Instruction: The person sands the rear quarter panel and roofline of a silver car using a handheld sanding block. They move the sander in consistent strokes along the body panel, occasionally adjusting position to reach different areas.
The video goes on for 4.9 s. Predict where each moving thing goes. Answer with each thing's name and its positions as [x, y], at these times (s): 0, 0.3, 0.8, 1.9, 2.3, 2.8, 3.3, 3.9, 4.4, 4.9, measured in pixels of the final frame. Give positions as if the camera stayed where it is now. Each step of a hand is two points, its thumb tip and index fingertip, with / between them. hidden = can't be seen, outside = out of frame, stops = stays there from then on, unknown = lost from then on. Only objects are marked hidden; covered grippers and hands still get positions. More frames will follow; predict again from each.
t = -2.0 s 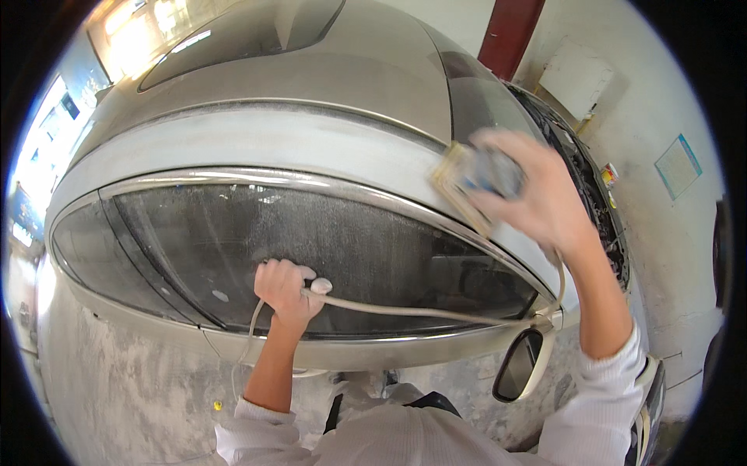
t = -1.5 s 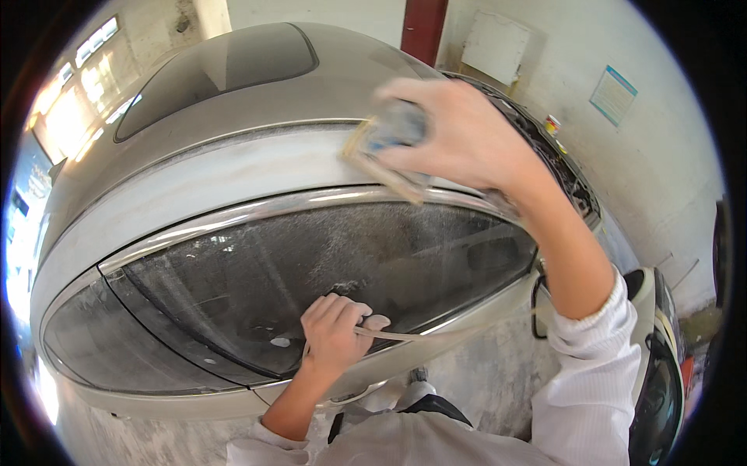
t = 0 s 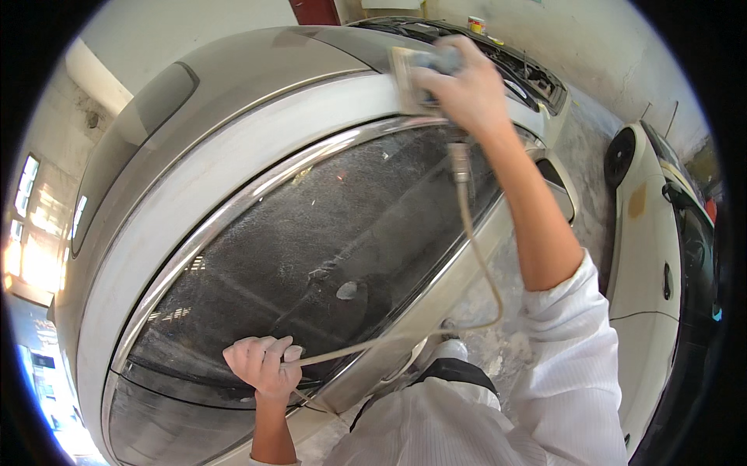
pneumatic sander with yellow pad: [423, 76] [382, 77] [359, 76] [395, 70] [425, 76] [477, 86] [498, 93] [468, 87] [472, 91] [466, 85]
beige air hose: [449, 331] [425, 297] [420, 268] [426, 270] [430, 280] [443, 298] [449, 292] [439, 289] [440, 289] [444, 282]
left hand: [295, 339]/[287, 339] [283, 344]/[282, 343] [294, 329]/[291, 332] [295, 318]/[284, 344] [294, 317]/[285, 345] [284, 319]/[282, 344] [286, 313]/[232, 298] stops
right hand: [413, 73]/[438, 50] [385, 85]/[408, 51] [360, 93]/[390, 59] [403, 83]/[425, 60] [427, 82]/[446, 60] [471, 82]/[491, 70] [489, 87]/[504, 80] [469, 98]/[487, 82] [474, 98]/[491, 83] [466, 94]/[486, 79]

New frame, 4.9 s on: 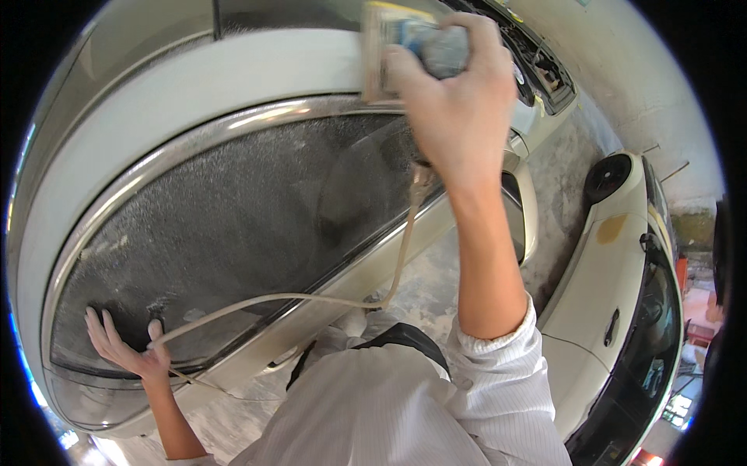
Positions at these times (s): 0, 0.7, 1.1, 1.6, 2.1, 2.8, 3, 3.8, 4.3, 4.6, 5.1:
pneumatic sander with yellow pad: [413, 49] [444, 59] [417, 45] [88, 110] [42, 159] [321, 28] [148, 55] [155, 69] [488, 28] [442, 37] [275, 86]
beige air hose: [327, 299] [327, 301] [302, 308] [246, 293] [247, 299] [301, 290] [285, 278] [315, 276] [408, 202] [449, 144] [368, 214]
left hand: [152, 319]/[102, 309] [154, 315]/[106, 305] [164, 314]/[113, 301] [173, 308]/[133, 294] [157, 312]/[134, 300] [168, 318]/[133, 313] [166, 317]/[129, 311] [167, 316]/[121, 308] [325, 222]/[241, 165] [398, 170]/[362, 100] [281, 268]/[253, 235]
right hand: [406, 63]/[454, 46] [429, 51]/[470, 40] [399, 39]/[448, 29] [74, 130]/[94, 47] [54, 166]/[50, 124] [301, 28]/outside [178, 82]/[191, 20] [177, 82]/[191, 29] [486, 42]/outside [450, 61]/outside [346, 108]/[301, 57]

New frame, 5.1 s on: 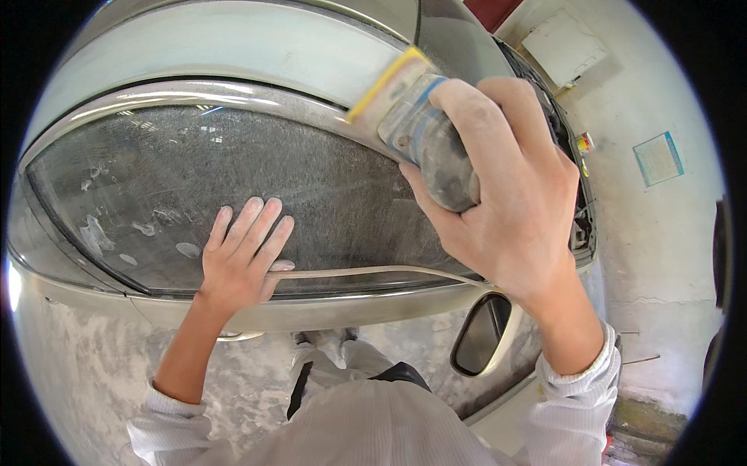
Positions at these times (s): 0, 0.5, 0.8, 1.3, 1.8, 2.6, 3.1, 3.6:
pneumatic sander with yellow pad: [421, 128] [448, 139] [477, 163] [414, 112] [92, 75] hidden [491, 152] [544, 241]
beige air hose: [391, 269] [401, 270] [397, 274] [391, 273] [333, 221] [339, 188] [483, 382] [564, 325]
left hand: [286, 263]/[288, 220] [296, 264]/[291, 226] [301, 263]/[299, 225] [314, 269]/[315, 228] [262, 247]/[252, 209] [248, 248]/[246, 220] [404, 417]/[420, 405] [514, 388]/[527, 373]
right hand: [451, 185]/[465, 130] [466, 191]/[483, 140] [472, 191]/[490, 147] [425, 157]/[428, 93] unknown

